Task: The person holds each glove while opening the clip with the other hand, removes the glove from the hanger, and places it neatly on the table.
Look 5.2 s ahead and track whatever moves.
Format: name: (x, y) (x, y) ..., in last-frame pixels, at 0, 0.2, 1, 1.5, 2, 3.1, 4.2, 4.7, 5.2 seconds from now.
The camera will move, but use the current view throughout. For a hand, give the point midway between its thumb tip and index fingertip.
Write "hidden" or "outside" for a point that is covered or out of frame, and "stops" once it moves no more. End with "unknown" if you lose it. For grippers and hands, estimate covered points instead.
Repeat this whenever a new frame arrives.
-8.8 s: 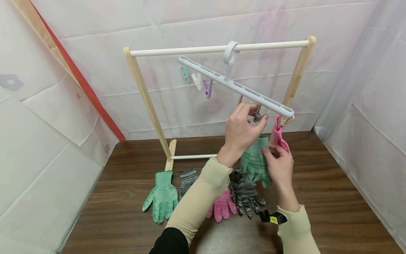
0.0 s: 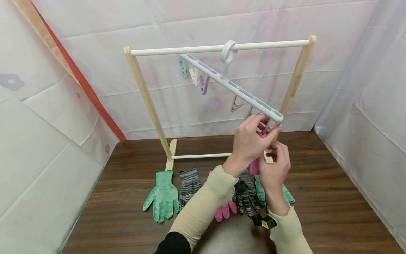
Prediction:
pink work glove: (259, 155) (264, 154) (267, 153) (267, 154) (267, 161) (290, 173) (301, 180) (297, 184) (296, 186)
right hand: (259, 146) (264, 143) (268, 143) (266, 146) (269, 149) (291, 158) (295, 164) (291, 168) (296, 169)

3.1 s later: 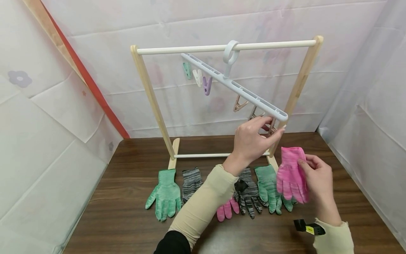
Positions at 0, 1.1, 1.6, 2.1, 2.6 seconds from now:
pink work glove: (292, 174) (304, 181) (299, 185) stops
right hand: (294, 158) (297, 165) (294, 169) (299, 169) (298, 166)

